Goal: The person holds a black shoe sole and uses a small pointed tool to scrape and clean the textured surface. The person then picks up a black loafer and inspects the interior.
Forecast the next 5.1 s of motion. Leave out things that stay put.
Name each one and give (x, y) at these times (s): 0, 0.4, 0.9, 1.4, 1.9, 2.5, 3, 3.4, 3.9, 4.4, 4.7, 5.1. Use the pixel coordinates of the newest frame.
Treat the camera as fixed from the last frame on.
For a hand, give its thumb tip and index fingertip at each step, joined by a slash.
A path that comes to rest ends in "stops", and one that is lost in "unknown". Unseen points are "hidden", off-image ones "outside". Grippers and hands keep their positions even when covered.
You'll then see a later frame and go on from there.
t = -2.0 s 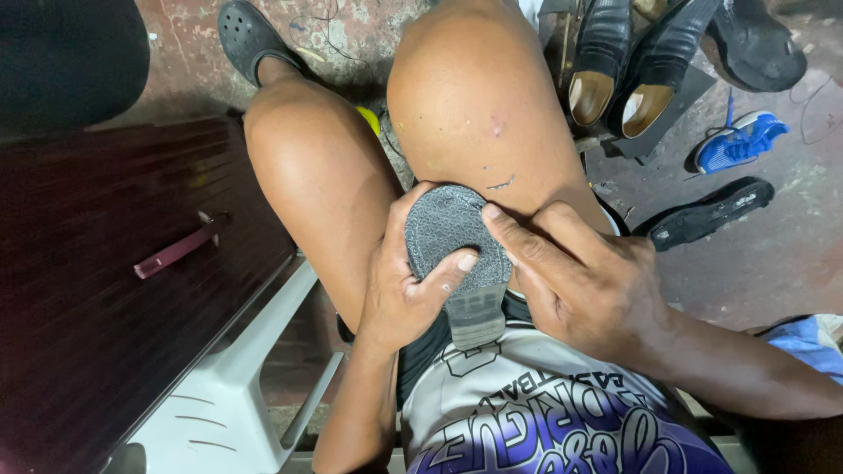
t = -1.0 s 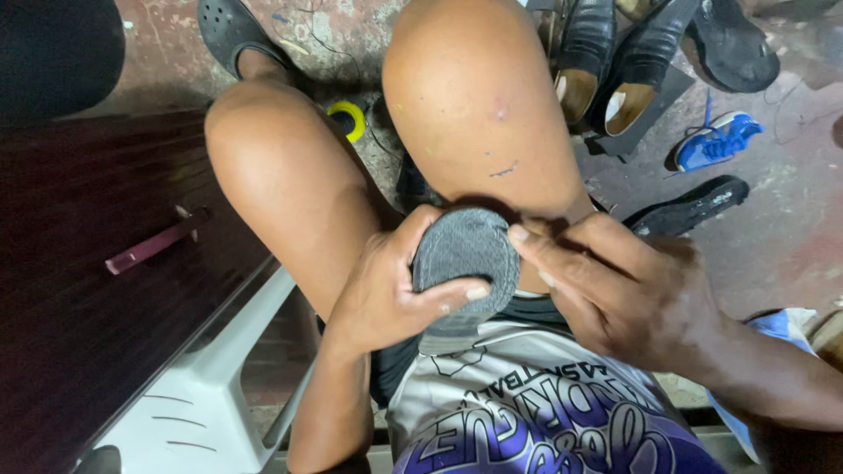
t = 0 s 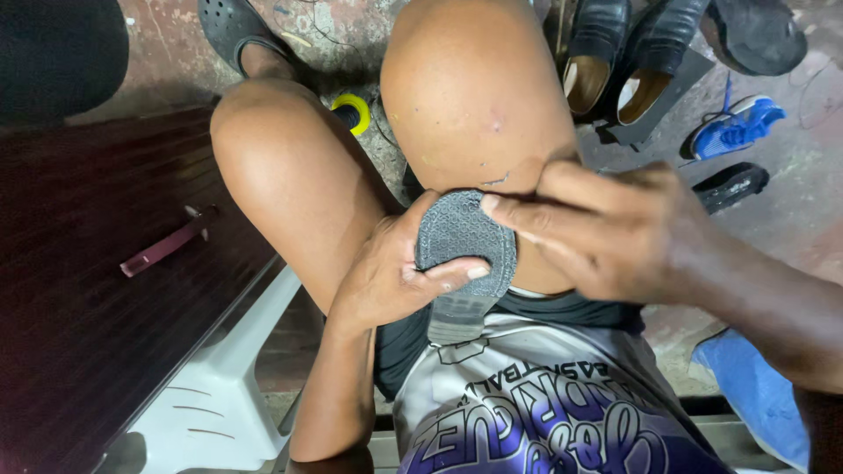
left hand: (486, 271)/(470, 203) (480, 266)/(462, 222) (481, 258)/(462, 212) (485, 265)/(459, 204) (481, 263)/(468, 216) (489, 269)/(473, 223) (485, 268)/(468, 221) (487, 267)/(469, 217) (495, 272)/(470, 211) (493, 273)/(472, 207) (493, 280)/(479, 220) (501, 266)/(478, 210)
right hand: (537, 225)/(502, 207) (554, 250)/(531, 214) (539, 264)/(515, 220) (530, 262)/(501, 218) (543, 260)/(518, 219) (554, 287)/(530, 229) (533, 278)/(523, 230) (539, 266)/(516, 223) (539, 262)/(510, 219) (553, 238)/(503, 210) (556, 239)/(517, 216) (560, 236)/(528, 213)

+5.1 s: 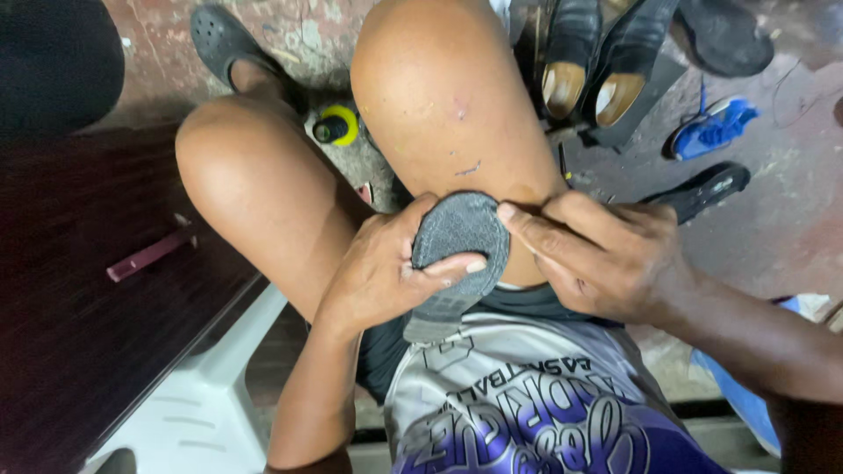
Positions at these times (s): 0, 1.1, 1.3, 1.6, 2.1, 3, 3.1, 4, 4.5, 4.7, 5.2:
black shoe with grey textured sole: (454, 262) (456, 265) (454, 266) (455, 263) (460, 262) (456, 264) (456, 263) (454, 261) (453, 262) (451, 263) (445, 293)
small pointed tool with wooden handle: (533, 246) (530, 219) (533, 227) (532, 225) (530, 222) hidden hidden hidden hidden hidden (540, 258)
left hand: (484, 265)/(462, 211) (475, 273)/(464, 216) (478, 282)/(461, 218) (481, 266)/(467, 217) (487, 272)/(475, 215) (486, 270)/(469, 219) (487, 269)/(470, 217) (482, 264)/(469, 211) (478, 261)/(467, 207) (477, 262)/(468, 208) (486, 297)/(469, 243)
right hand: (541, 234)/(508, 212) (542, 221)/(500, 210) (539, 233)/(504, 214) (542, 225)/(495, 206) (541, 218)/(500, 206) (540, 243)/(501, 220) (542, 235)/(497, 215) (545, 218)/(481, 202) (543, 214)/(480, 201) (518, 210)/(472, 200) (542, 247)/(515, 235)

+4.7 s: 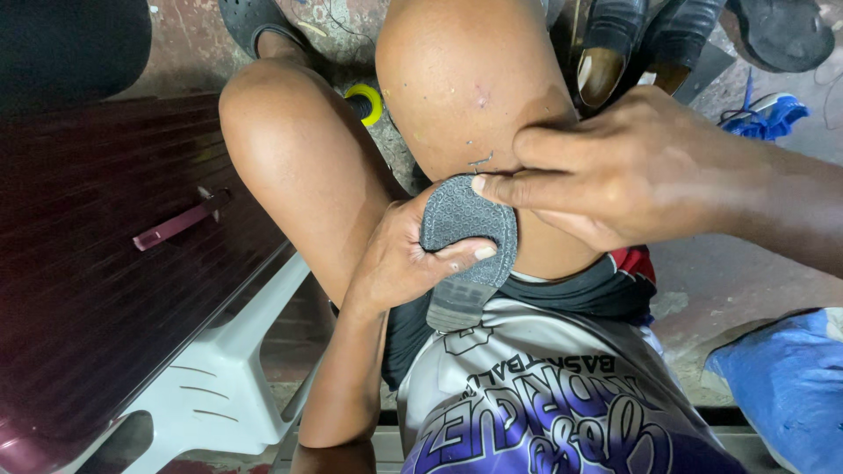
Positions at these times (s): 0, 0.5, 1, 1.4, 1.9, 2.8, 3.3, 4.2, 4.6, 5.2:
black shoe with grey textured sole: (465, 250) (458, 279) (471, 258) (474, 254) (479, 265) (436, 238) (434, 230) (410, 219) stops
small pointed tool with wooden handle: hidden (558, 247) (555, 238) (552, 230) (549, 221) (558, 220) (554, 228) hidden hidden hidden
left hand: (492, 250)/(485, 194) (499, 286)/(484, 230) (503, 264)/(491, 222) (506, 266)/(491, 217) (507, 280)/(485, 227) (480, 254)/(474, 190) (476, 230)/(402, 169) (451, 220)/(469, 232) (450, 221)/(473, 225) (446, 219)/(471, 226)
right hand: (538, 197)/(489, 185) (561, 236)/(533, 223) (566, 217)/(524, 200) (584, 213)/(523, 202) (572, 216)/(524, 209) (552, 220)/(532, 191) (546, 224)/(529, 195) (543, 227)/(520, 180) (544, 226)/(513, 176) (543, 213)/(502, 173)

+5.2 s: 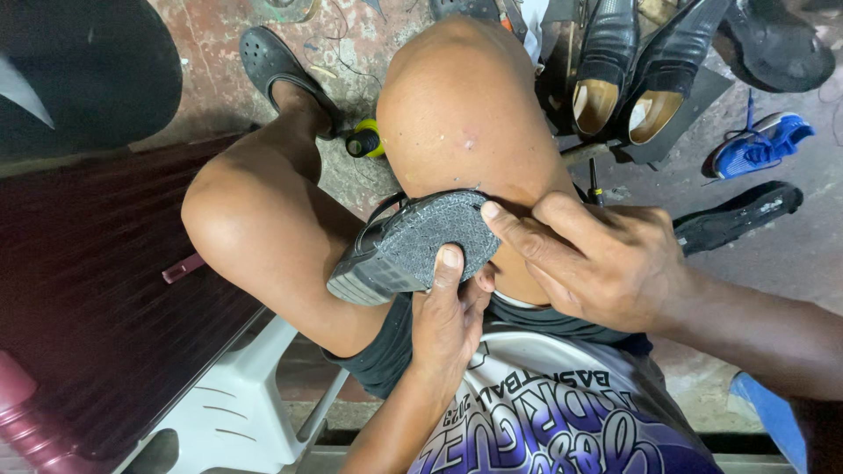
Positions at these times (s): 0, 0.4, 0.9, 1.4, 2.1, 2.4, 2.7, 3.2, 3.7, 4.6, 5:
black shoe with grey textured sole: (412, 248) (410, 251) (410, 252) (410, 254) (414, 250) (415, 253) (418, 251) (381, 246) (380, 232) stops
small pointed tool with wooden handle: hidden (540, 237) (537, 264) hidden hidden hidden hidden (554, 239) (536, 266) hidden hidden
left hand: (445, 250)/(471, 254) (431, 259)/(466, 252) (426, 258)/(468, 253) (430, 257)/(470, 255) (442, 257)/(475, 249) (445, 257)/(477, 256) (454, 255)/(481, 254) (418, 258)/(419, 236) (426, 250)/(422, 216) (451, 245)/(424, 208) (447, 242)/(425, 207)
right hand: (533, 247)/(489, 212) (544, 243)/(508, 218) (533, 263)/(512, 230) (529, 270)/(508, 231) (539, 253)/(499, 221) (539, 248)/(491, 218) (527, 231)/(477, 212) (546, 238)/(520, 203) (529, 265)/(503, 231) (523, 245)/(490, 210) (519, 229)/(479, 204)

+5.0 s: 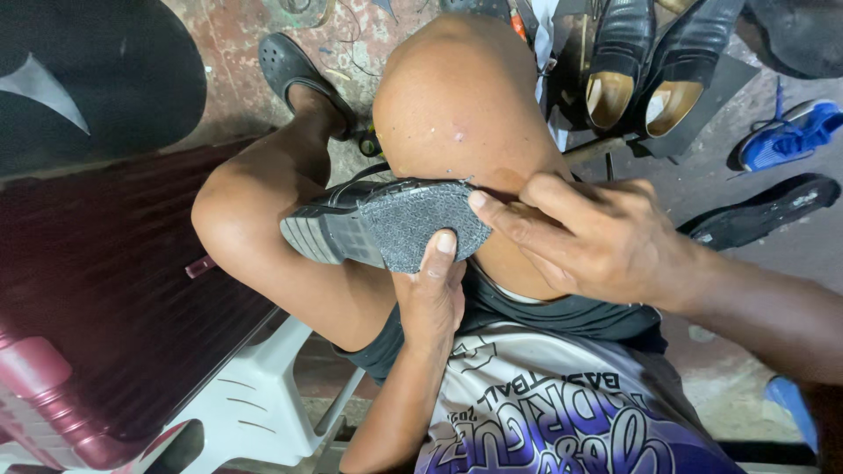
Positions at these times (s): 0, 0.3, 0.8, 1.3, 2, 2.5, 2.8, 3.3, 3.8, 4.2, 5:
small pointed tool with wooden handle: hidden hidden (539, 238) (523, 243) (479, 201) (524, 239) (531, 217) (471, 203) (501, 215) (495, 209) (515, 211)
left hand: (448, 236)/(429, 202) (438, 233)/(423, 199) (449, 238)/(428, 200) (459, 244)/(442, 205) (479, 242)/(463, 211) (464, 240)/(452, 210) (477, 240)/(466, 210) (481, 241)/(469, 210) (470, 242)/(460, 212) stops
right hand: (517, 223)/(473, 198) (505, 213)/(458, 192) (526, 236)/(503, 205) (533, 237)/(488, 217) (496, 224)/(434, 215) (520, 231)/(488, 208) (538, 219)/(489, 208) (488, 228)/(425, 208) (505, 228)/(457, 216) (510, 230)/(456, 218) (530, 232)/(476, 218)

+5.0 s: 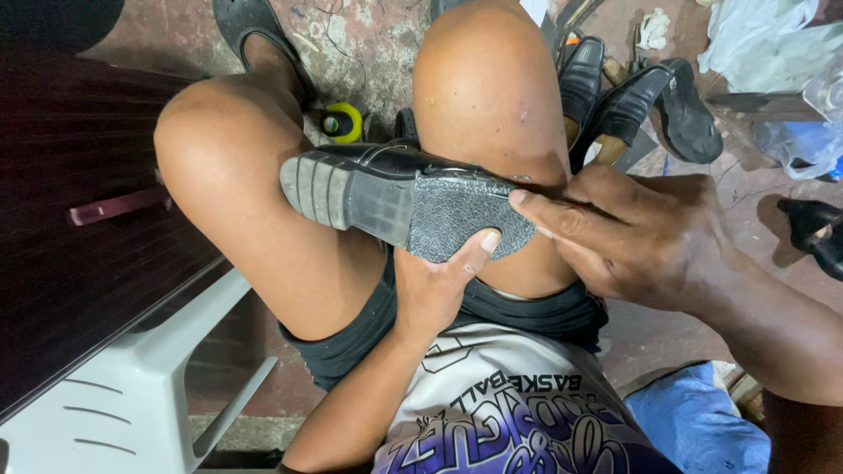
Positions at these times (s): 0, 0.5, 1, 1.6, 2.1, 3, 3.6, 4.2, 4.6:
black shoe with grey textured sole: (406, 200) (409, 199) (402, 198) (403, 195) (412, 196) (363, 192) (365, 184) (378, 166) (382, 172)
small pointed tool with wooden handle: (558, 204) (565, 206) (510, 189) (497, 184) (548, 202) (528, 228) (509, 255) (487, 260) (475, 265)
left hand: (492, 234)/(477, 204) (497, 239)/(480, 202) (493, 234)/(476, 200) (497, 235)/(477, 203) (495, 249)/(483, 226) (441, 271)/(419, 194) (439, 256)/(414, 198) (456, 245)/(429, 242) (455, 249)/(436, 233)
right hand: (558, 228)/(527, 202) (558, 228)/(518, 204) (509, 215)/(468, 186) (493, 210)/(457, 182) (515, 199)/(488, 156) (493, 231)/(483, 184) (479, 253)/(458, 223) (476, 255)/(448, 237) (476, 258)/(437, 239)

